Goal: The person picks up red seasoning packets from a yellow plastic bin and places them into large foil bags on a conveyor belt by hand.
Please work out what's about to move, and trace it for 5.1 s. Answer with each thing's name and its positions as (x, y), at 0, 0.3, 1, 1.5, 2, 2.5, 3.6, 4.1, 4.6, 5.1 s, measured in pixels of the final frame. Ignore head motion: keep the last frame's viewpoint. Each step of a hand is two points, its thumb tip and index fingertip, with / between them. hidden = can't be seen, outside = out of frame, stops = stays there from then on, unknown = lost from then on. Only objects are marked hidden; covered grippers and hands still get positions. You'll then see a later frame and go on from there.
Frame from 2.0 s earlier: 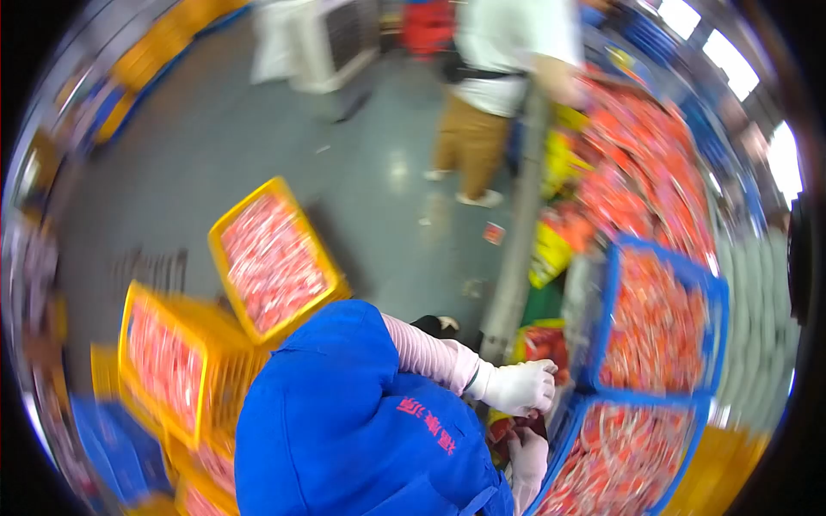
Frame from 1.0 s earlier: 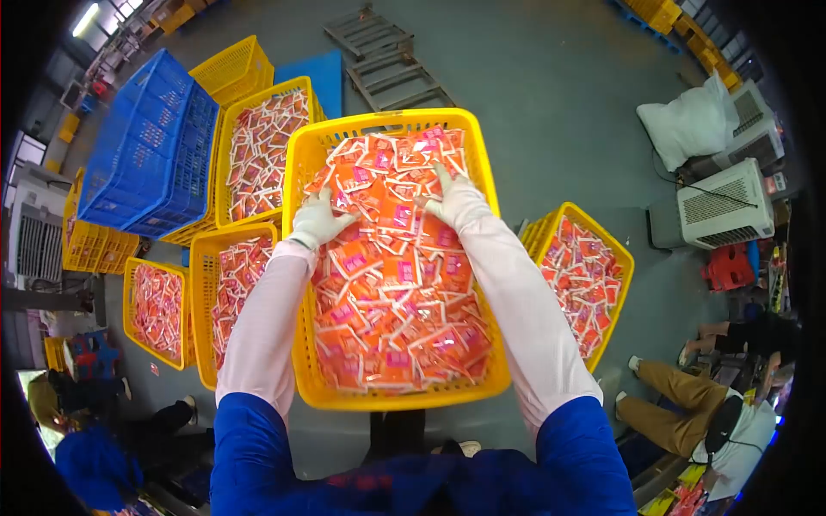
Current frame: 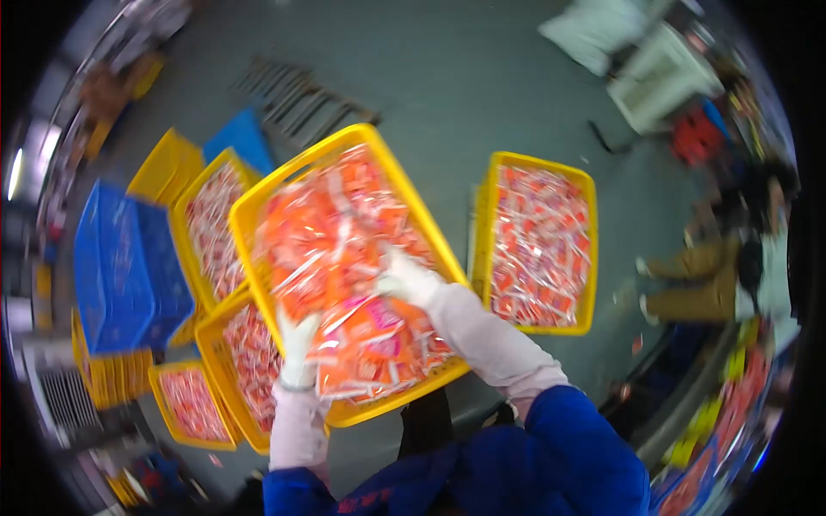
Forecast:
bunch of orange-red seasoning packets: (346, 303) (505, 386) (691, 505) hidden hidden hidden hidden hidden hidden hidden
bunch of orange-red seasoning packets: hidden hidden hidden hidden (357, 309) (364, 290) hidden (687, 499) (688, 487) hidden
orange seasoning packet: hidden hidden hidden hidden hidden hidden hidden hidden (708, 427) (691, 453)
left hand: (324, 308)/(301, 280) (599, 351)/(612, 307) (699, 498)/(704, 486) (643, 425)/(640, 415) (332, 290)/(293, 265) (354, 297)/(330, 271) unknown
right hand: (359, 293)/(362, 231) (527, 433)/(518, 325) (688, 511)/(695, 509) (690, 457)/(696, 447) (390, 313)/(407, 255) (375, 297)/(389, 274) unknown

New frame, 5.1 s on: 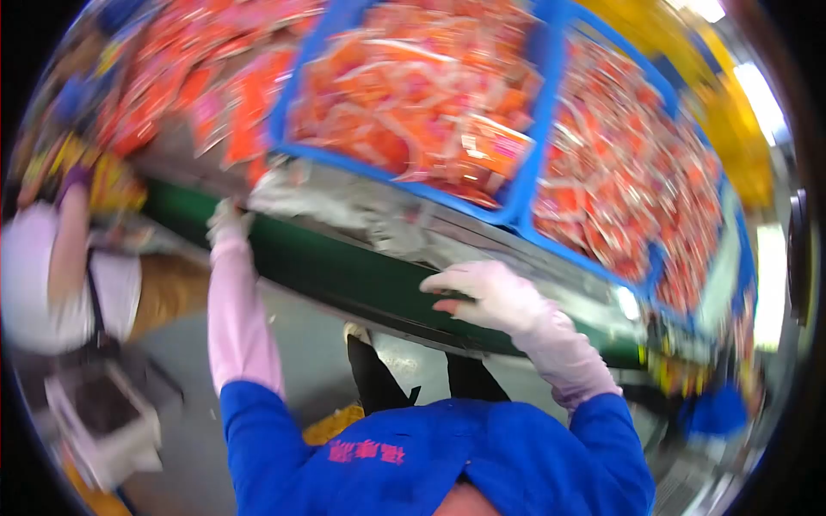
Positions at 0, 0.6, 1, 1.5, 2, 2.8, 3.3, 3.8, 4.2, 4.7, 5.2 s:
orange seasoning packet: (344, 257) (446, 276) (705, 355) (668, 364) hidden hidden hidden hidden hidden hidden hidden
red seasoning packet: hidden (622, 192) (726, 341) (662, 366) hidden hidden hidden hidden hidden hidden hidden
bunch of red seasoning packets: hidden hidden hidden hidden (698, 238) (703, 187) (698, 217) (688, 216) (608, 155) (606, 185) hidden
yellow foil bag: hidden hidden (712, 393) (661, 368) (642, 352) (634, 361) (629, 366) stops
left hand: (246, 206)/(241, 197) (446, 271)/(453, 242) (700, 359)/(708, 355) (656, 376)/(653, 373) (641, 375)/(638, 373) (706, 179)/(703, 166) (685, 181)/(701, 157) (699, 206)/(705, 191) (574, 174)/(584, 142) (605, 239)/(600, 193) (483, 136)/(487, 123)
right hand: (447, 308)/(434, 285) (600, 202)/(598, 201) (722, 358)/(722, 350) (652, 375)/(651, 370) (632, 363)/(631, 357) (712, 193)/(706, 185) (707, 286)/(722, 255) (685, 233)/(696, 227) (619, 219)/(622, 177) (616, 235)/(627, 214) (620, 205)/(619, 189)

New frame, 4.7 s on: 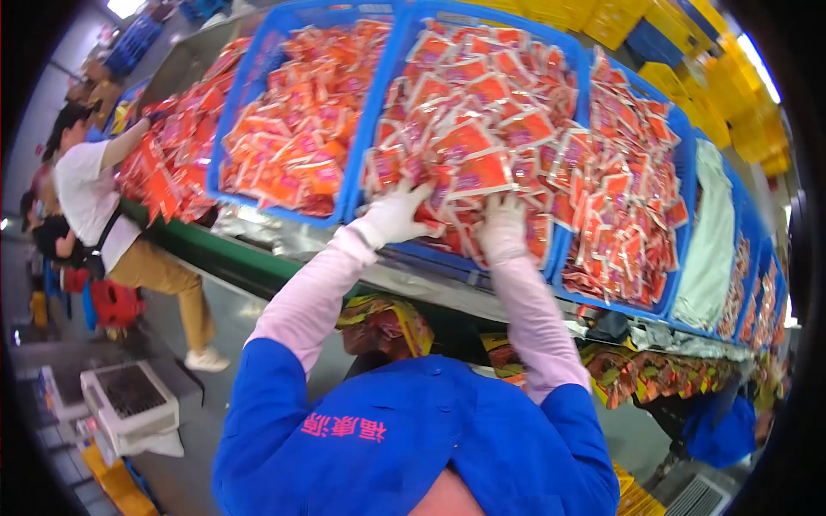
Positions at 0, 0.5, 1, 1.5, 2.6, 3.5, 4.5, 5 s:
yellow foil bag: (383, 325) (383, 325) (383, 325) (436, 323) (478, 364) hidden hidden hidden
yellow foil bag: hidden hidden (306, 328) (306, 328) (306, 328) (430, 361) (481, 335) (481, 335)
yellow foil bag: hidden hidden hidden hidden hidden (290, 339) (290, 339) (393, 348)
orange seasoning packet: hidden (304, 170) (339, 247) hidden hidden hidden hidden hidden
red seasoning packet: hidden (459, 187) (514, 224) hidden hidden hidden hidden hidden
orange seasoning packet: hidden hidden hidden hidden (306, 147) (414, 336) hidden hidden
red seasoning packet: hidden hidden hidden hidden (407, 172) (428, 349) hidden hidden
red seasoning packet: hidden hidden hidden hidden hidden hidden (413, 194) (406, 345)
left hand: (430, 230)/(427, 186) (304, 171)/(308, 159) (330, 259)/(341, 249) (397, 365)/(403, 358) (325, 166)/(325, 155) (406, 372)/(416, 362) (287, 191)/(286, 185) (385, 359)/(392, 348)
right hand: (481, 223)/(496, 198) (461, 192)/(464, 175) (542, 224)/(542, 214) (437, 370)/(441, 364) (380, 204)/(390, 195) (429, 352)/(424, 338) (414, 212)/(423, 195) (413, 356)/(413, 346)

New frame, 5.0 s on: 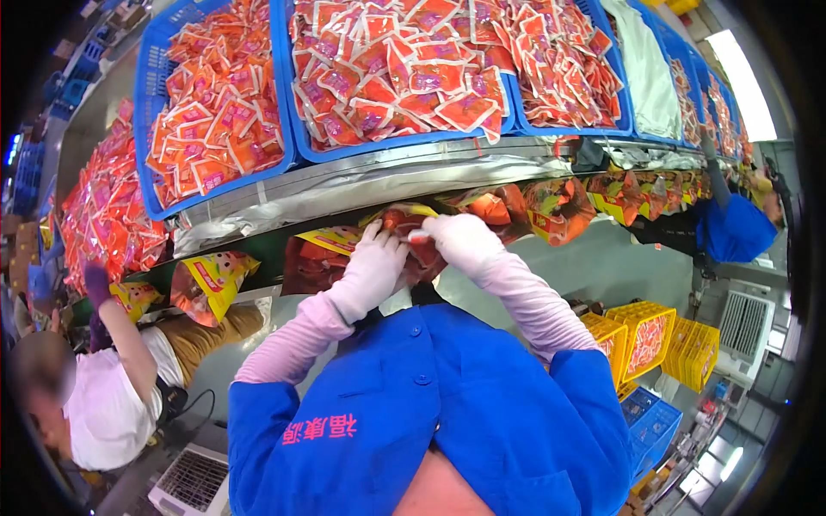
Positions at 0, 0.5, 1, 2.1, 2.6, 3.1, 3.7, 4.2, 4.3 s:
yellow foil bag: (410, 239) (354, 224) (389, 235) hidden hidden hidden hidden hidden hidden
orange seasoning packet: hidden hidden hidden (227, 126) (295, 210) hidden hidden hidden hidden
orange seasoning packet: hidden hidden hidden hidden hidden hidden (228, 109) (380, 252) (384, 252)
left hand: (406, 265)/(406, 250) (350, 262)/(352, 261) (269, 170)/(264, 165) (256, 163)/(250, 155) (274, 220)/(279, 210) (351, 277)/(350, 273) (250, 127)/(246, 113) (363, 250)/(373, 242) (372, 258)/(383, 250)
right hand: (432, 243)/(426, 235) (370, 257)/(376, 253) (323, 132)/(337, 117) (344, 125)/(349, 116) (366, 248)/(370, 249) (378, 280)/(381, 277) (376, 123)/(375, 116) (379, 265)/(383, 261) (384, 274)/(388, 267)

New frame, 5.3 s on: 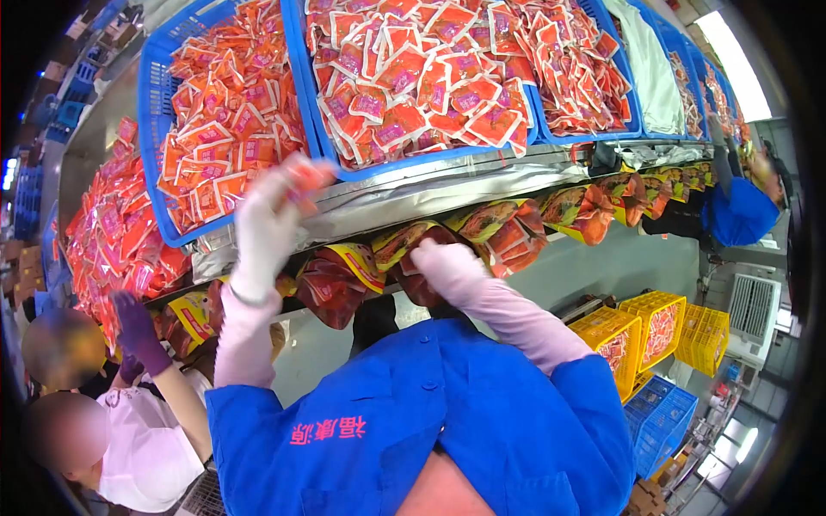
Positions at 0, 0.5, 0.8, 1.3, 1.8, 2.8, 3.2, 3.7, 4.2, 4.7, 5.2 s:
orange seasoning packet: hidden hidden hidden hidden hidden hidden hidden (258, 150) (406, 276) hidden hidden
red seasoning packet: hidden hidden hidden hidden hidden hidden hidden hidden hidden (354, 114) (356, 136)
left hand: (302, 205)/(313, 178) (382, 258)/(378, 251) (337, 236)/(334, 225) (287, 183)/(294, 181) (389, 249)/(390, 238) (400, 282)/(403, 273) (380, 266)/(375, 262) (274, 162)/(262, 153) (386, 286)/(393, 282) (360, 266)/(357, 258) (282, 182)/(277, 170)
right hand: (432, 267)/(424, 255) (421, 293)/(422, 288) (356, 157)/(370, 141) (401, 275)/(402, 267) (402, 276)/(402, 273) (387, 281)/(387, 277) (409, 284)/(412, 278) (399, 157)/(399, 147) (402, 290)/(409, 285) (345, 146)/(355, 133) (365, 159)/(354, 148)

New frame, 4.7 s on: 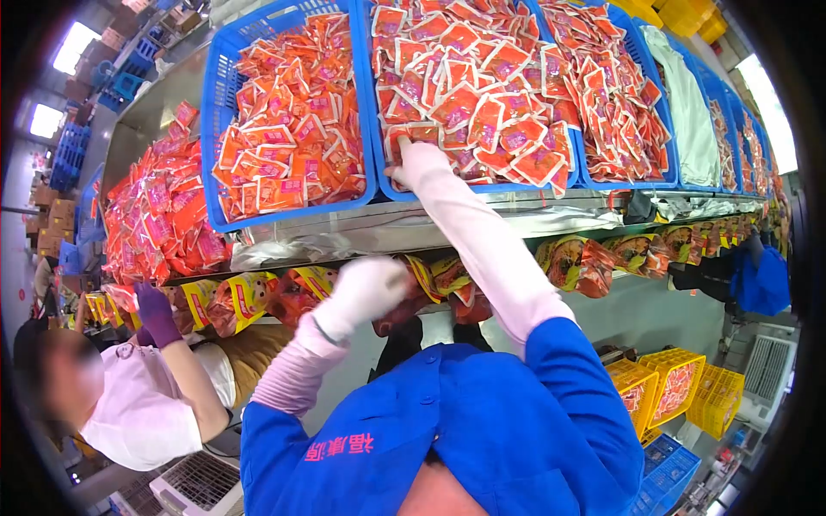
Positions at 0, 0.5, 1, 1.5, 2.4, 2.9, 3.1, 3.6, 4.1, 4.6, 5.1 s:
red seasoning packet: (410, 139) (411, 161) hidden hidden hidden hidden hidden hidden hidden hidden hidden
orange seasoning packet: hidden hidden hidden hidden hidden hidden (342, 142) (378, 238) hidden hidden hidden
red seasoning packet: hidden hidden hidden hidden hidden hidden hidden (479, 121) (412, 270) hidden hidden
yellow foil bag: hidden hidden hidden hidden (365, 282) (365, 282) (365, 282) (365, 282) (406, 276) (470, 280) (470, 280)
orange seasoning packet: hidden hidden hidden hidden hidden hidden hidden hidden hidden (343, 148) (436, 286)
left hand: (397, 280)/(396, 273) (337, 191)/(334, 180) (409, 307)/(407, 302) (367, 280)/(370, 273) (432, 311)/(435, 300) (383, 227)/(386, 218) (351, 148)/(343, 141) (373, 244)/(374, 239) (394, 323)/(392, 318) (356, 155)/(353, 150) (408, 279)/(421, 270)
right hand: (399, 168)/(409, 157) (416, 182)/(407, 171) (431, 310)/(435, 309) (425, 149)/(419, 136) (462, 311)/(465, 311) (464, 188)/(471, 181) (475, 182)/(474, 179) (479, 141)/(486, 119) (410, 312)/(411, 310) (440, 153)/(432, 136) (453, 295)/(458, 287)

